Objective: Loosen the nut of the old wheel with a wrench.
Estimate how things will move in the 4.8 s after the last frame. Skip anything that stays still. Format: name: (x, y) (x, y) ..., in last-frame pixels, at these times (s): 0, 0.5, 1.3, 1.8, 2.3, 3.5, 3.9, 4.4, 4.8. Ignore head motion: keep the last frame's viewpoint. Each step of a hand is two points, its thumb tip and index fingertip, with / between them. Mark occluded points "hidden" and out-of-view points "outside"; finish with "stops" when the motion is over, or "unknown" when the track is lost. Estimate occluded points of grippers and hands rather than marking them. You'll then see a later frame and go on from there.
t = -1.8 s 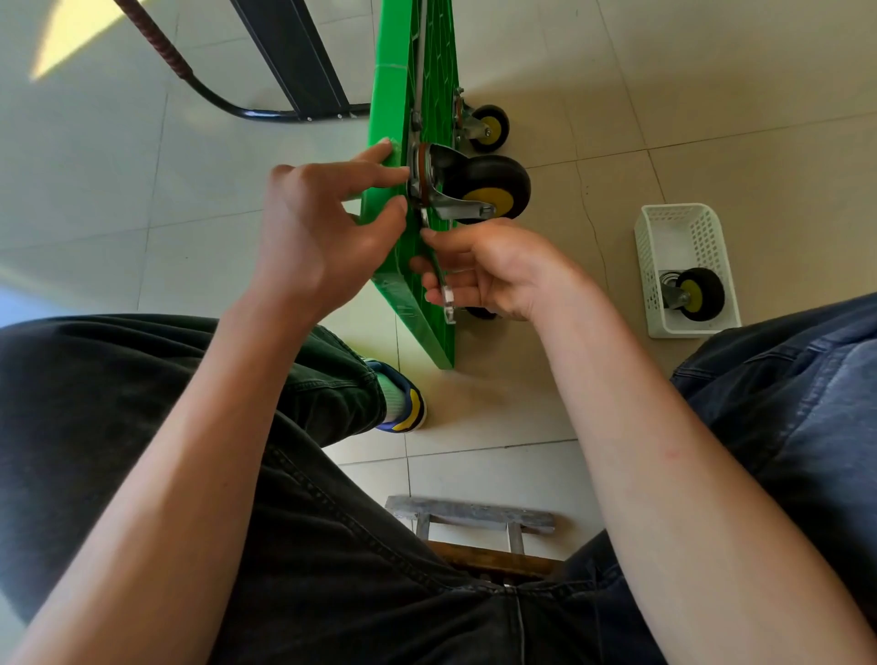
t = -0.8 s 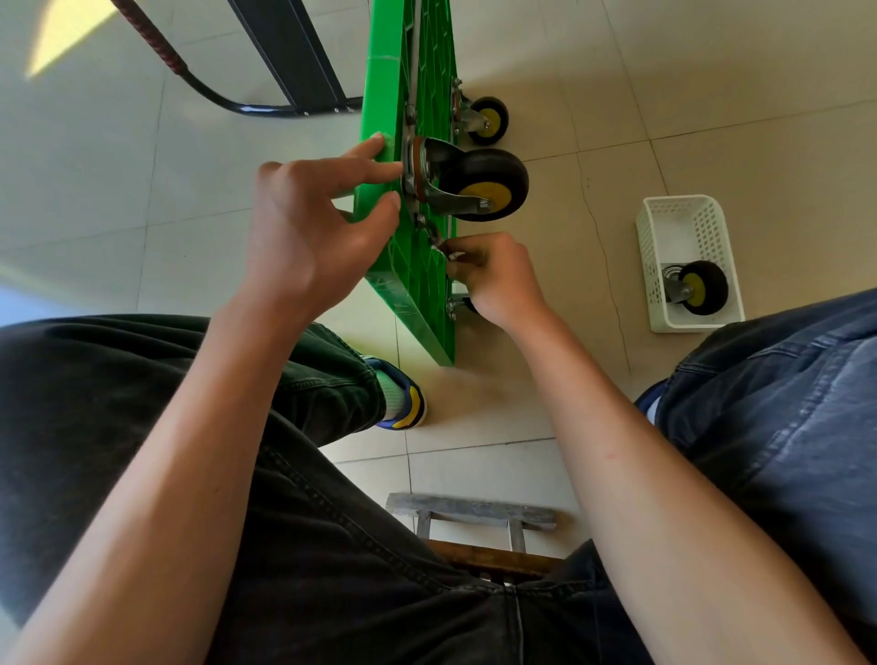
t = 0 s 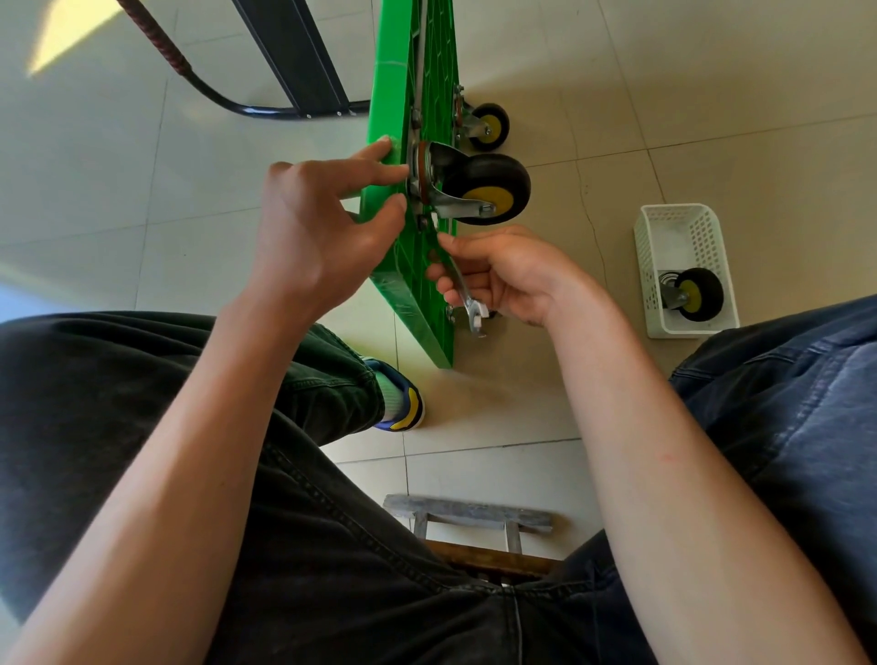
silver open-ended wrench: (454, 271) (444, 260) (449, 247) (448, 293) (455, 259) (442, 277) (445, 241) (454, 304) (461, 272)
right hand: (437, 246)/(436, 258) (423, 230)/(422, 236) (448, 260)/(434, 245) (436, 264)/(435, 261) (433, 231)/(430, 239) (426, 244)/(428, 253) (442, 257)/(426, 239) (441, 280)/(441, 274) (437, 236)/(435, 248)

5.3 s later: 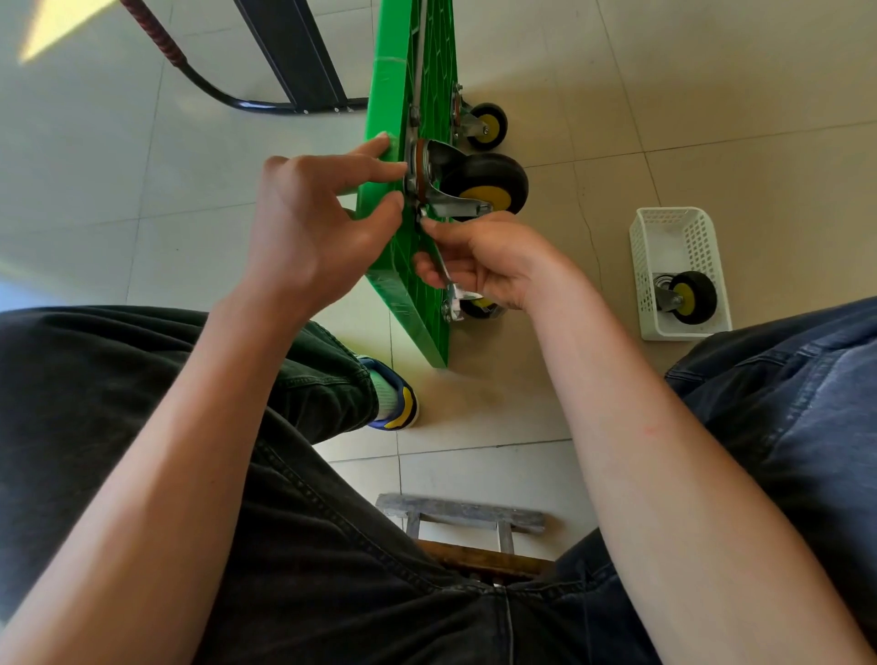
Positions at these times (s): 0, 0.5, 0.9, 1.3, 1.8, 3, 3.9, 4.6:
silver open-ended wrench: (440, 262) (444, 241) (463, 296) (460, 270) (441, 271) (481, 295) (451, 203) (482, 156)
left hand: (386, 184)/(393, 153) (385, 187)/(395, 155) (386, 186)/(396, 155) (386, 186)/(393, 154) (385, 185)/(394, 153) (392, 187)/(398, 149) (400, 196)/(403, 162) (395, 188)/(404, 166)
right hand: (420, 230)/(423, 240) (444, 254)/(429, 241) (450, 268)/(449, 261) (436, 234)/(432, 245) (421, 235)/(421, 245) (466, 258)/(457, 264) (456, 209)/(468, 199) (478, 133)/(469, 141)

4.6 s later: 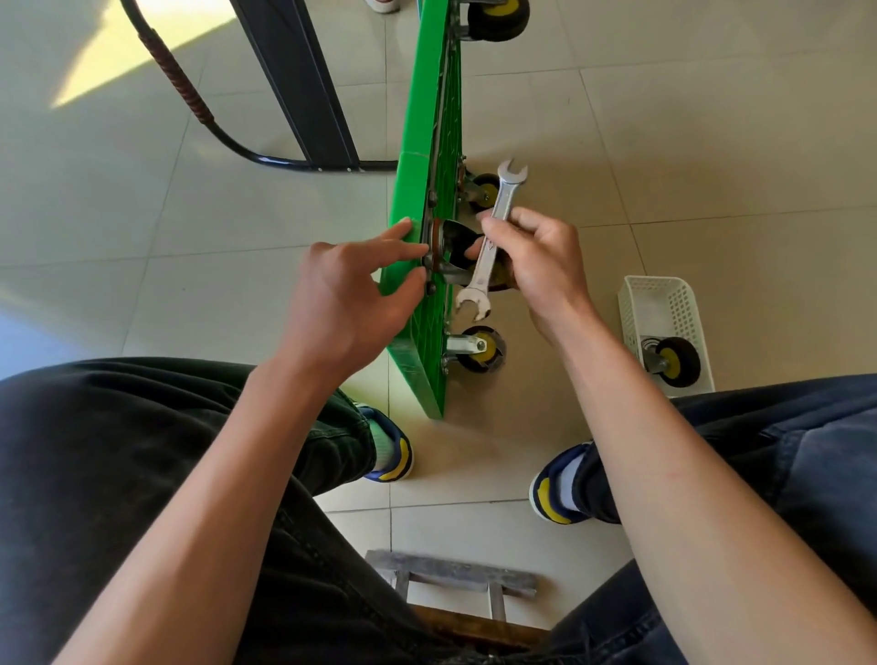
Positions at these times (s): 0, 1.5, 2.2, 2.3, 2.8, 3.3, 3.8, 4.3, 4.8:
silver open-ended wrench: (492, 239) (456, 202) (452, 202) (447, 197) (473, 132) (478, 159) (496, 178) (459, 203) (450, 204)
left hand: (418, 268)/(425, 248) (425, 220)/(428, 190) (425, 228)/(428, 198) (423, 227)/(427, 196) stops
right hand: (490, 220)/(480, 225) (453, 191)/(446, 193) (453, 197)/(438, 201) (452, 189)/(438, 194) (465, 142)/(464, 134) (469, 175)/(461, 170) (495, 172)/(491, 173) (461, 200)/(452, 199) (452, 197)/(440, 199)

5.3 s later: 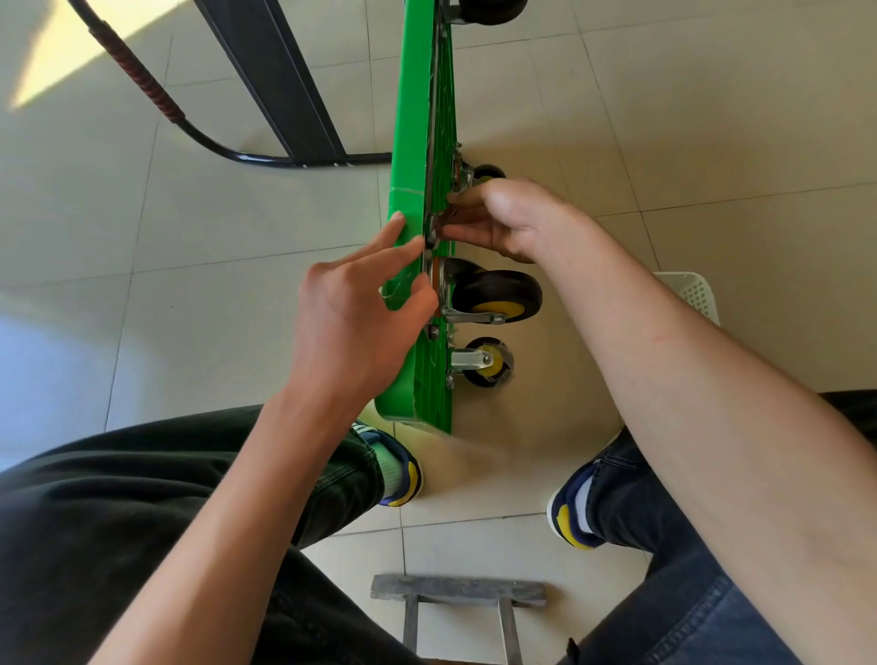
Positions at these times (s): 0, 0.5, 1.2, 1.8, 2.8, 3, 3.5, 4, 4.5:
silver open-ended wrench: (445, 214) (462, 166) (473, 143) (488, 214) (461, 227) (458, 227) (451, 230) (447, 225) (441, 202)
right hand: (451, 205)/(442, 206) (457, 178)/(446, 176) (464, 169)/(469, 141) (476, 233)/(477, 209) (463, 222)/(449, 220) (458, 225)/(443, 223) (452, 232)/(436, 236) (446, 222)/(432, 225) (445, 190)/(431, 186)

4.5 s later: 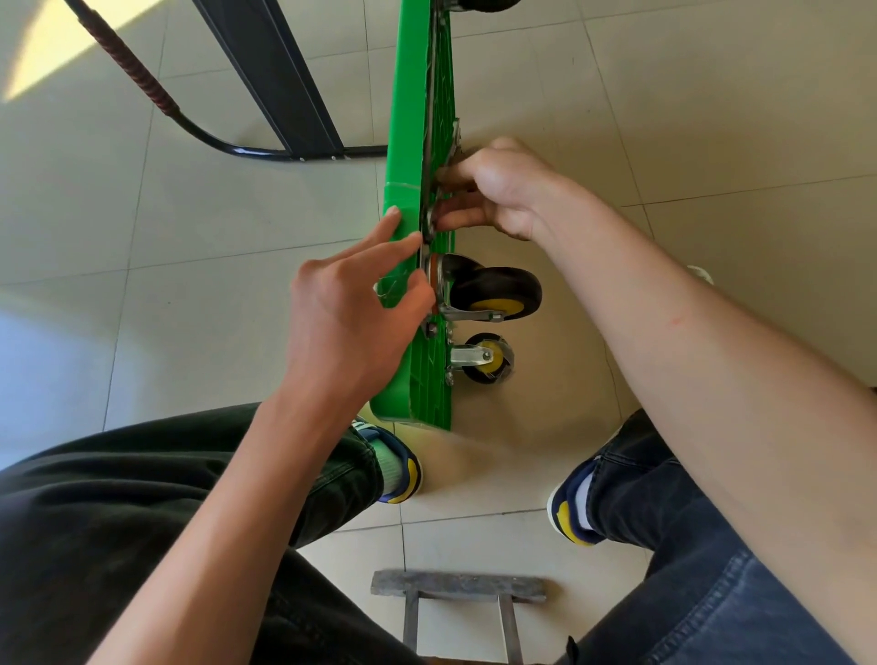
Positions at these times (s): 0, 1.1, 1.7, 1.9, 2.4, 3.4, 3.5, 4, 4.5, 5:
silver open-ended wrench: (440, 196) (477, 222) (511, 188) (467, 217) (455, 223) (451, 215) (451, 216) (448, 218) (456, 165) (463, 134)
right hand: (444, 184)/(430, 179) (468, 236)/(462, 219) (503, 191)/(501, 184) (471, 211)/(461, 211) (456, 217)/(440, 215) (452, 210)/(438, 211) (452, 212)/(439, 212) (452, 212)/(441, 212) (455, 175)/(447, 174) (455, 162)/(453, 140)

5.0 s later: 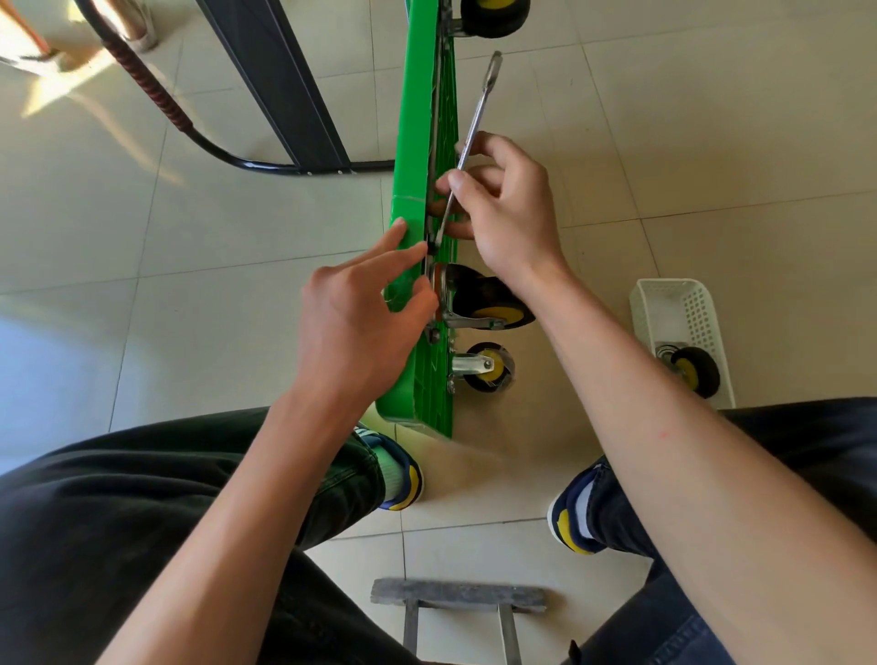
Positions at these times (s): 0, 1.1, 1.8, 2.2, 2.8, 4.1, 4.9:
silver open-ended wrench: (466, 151) (512, 209) (457, 231) (451, 232) (444, 226) (488, 199) (537, 194)
right hand: (458, 177)/(457, 156) (505, 211)/(506, 207) (458, 225)/(444, 224) (452, 228)/(439, 229) (446, 224)/(438, 224) (476, 227)/(461, 216) (531, 192)/(515, 187)

